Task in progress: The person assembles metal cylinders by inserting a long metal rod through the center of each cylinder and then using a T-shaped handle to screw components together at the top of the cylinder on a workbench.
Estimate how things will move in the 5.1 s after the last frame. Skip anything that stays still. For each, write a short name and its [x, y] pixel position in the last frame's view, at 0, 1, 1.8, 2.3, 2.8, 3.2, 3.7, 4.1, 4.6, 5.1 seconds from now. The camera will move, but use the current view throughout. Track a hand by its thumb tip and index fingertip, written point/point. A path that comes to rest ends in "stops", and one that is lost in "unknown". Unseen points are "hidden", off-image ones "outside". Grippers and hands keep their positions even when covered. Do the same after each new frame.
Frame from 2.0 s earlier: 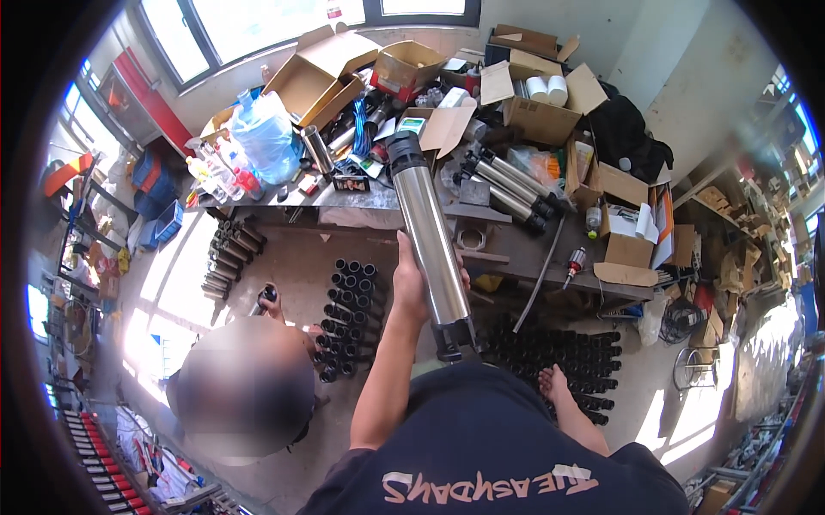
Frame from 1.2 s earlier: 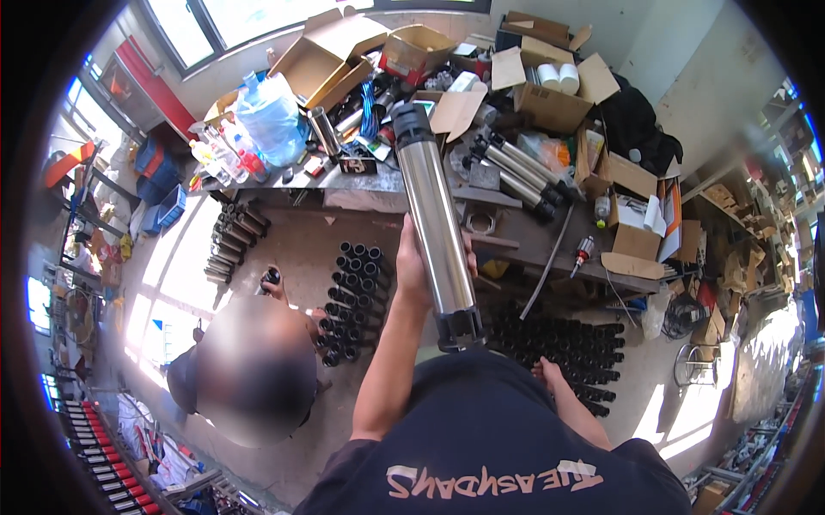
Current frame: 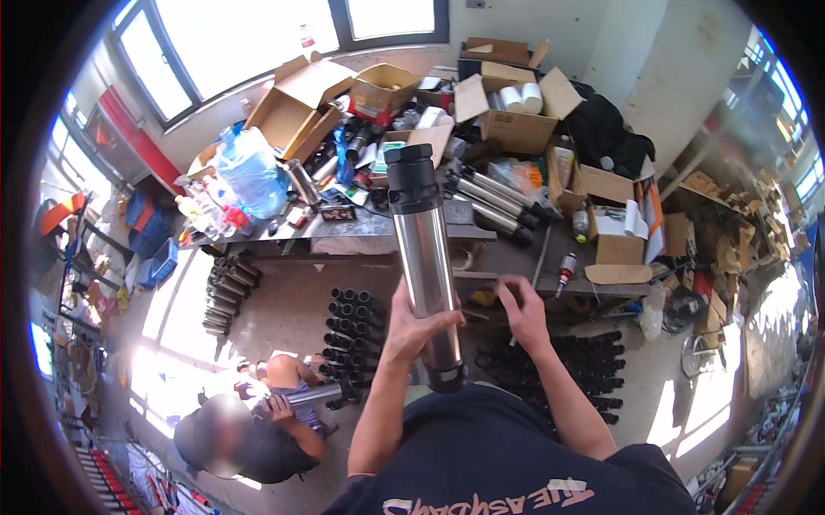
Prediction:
steel cylinder with black end caps: [427, 268] [454, 384] [479, 331] hidden hidden hidden hidden hidden hidden hidden
steel cylinder with black end caps: hidden hidden [359, 405] [391, 392] [437, 219] [456, 201] [463, 214] [459, 215] [466, 217] [446, 217]
long metal rod: [539, 268] [539, 268] [539, 268] [539, 268] [551, 270] [552, 322] [530, 286] [545, 260] [522, 225] [449, 237]
left hand: [457, 314]/[441, 277] [449, 400]/[439, 379] [361, 407]/[355, 403] [369, 438]/[377, 441] [442, 208]/[429, 192] [470, 165]/[456, 163] [478, 226]/[478, 195] [483, 202]/[449, 182] [482, 223]/[485, 185] [501, 238]/[490, 233]
right hand: [502, 292]/[504, 285] [464, 381]/[473, 363] [486, 332]/[499, 320] [539, 356]/[537, 360] [536, 324]/[533, 341] [548, 395]/[547, 411] [560, 383]/[562, 395] [596, 343]/[604, 357] [586, 306]/[595, 302] [409, 370]/[405, 366]

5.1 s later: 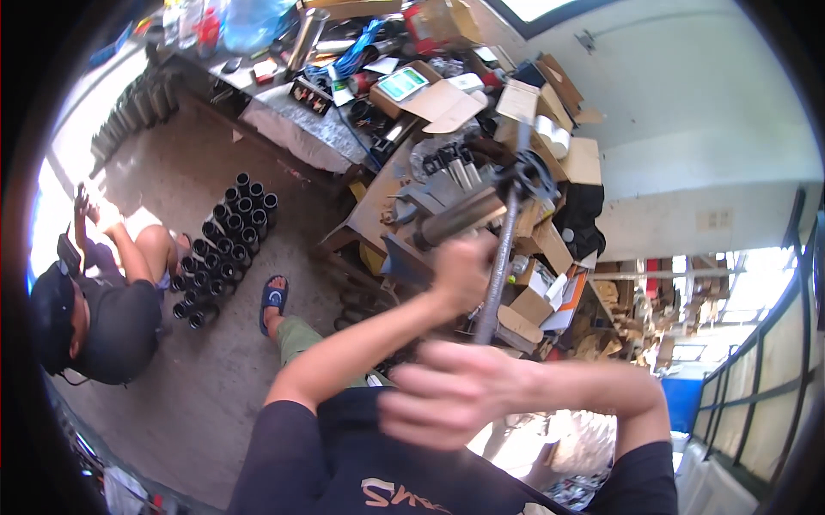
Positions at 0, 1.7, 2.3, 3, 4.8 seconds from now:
steel cylinder with black end caps: [474, 210] [474, 210] [451, 207] [433, 254] [426, 266]
long metal rod: [503, 251] [495, 207] [493, 201] [410, 317] [438, 300]
left hand: [508, 265]/[496, 250] [461, 120]/[446, 109] [434, 229]/[464, 217] [424, 281]/[396, 272] [430, 237]/[454, 251]
right hand: [405, 399]/[412, 398] [588, 288]/[575, 303] [586, 288]/[568, 301] [418, 391]/[401, 404] [453, 392]/[451, 403]

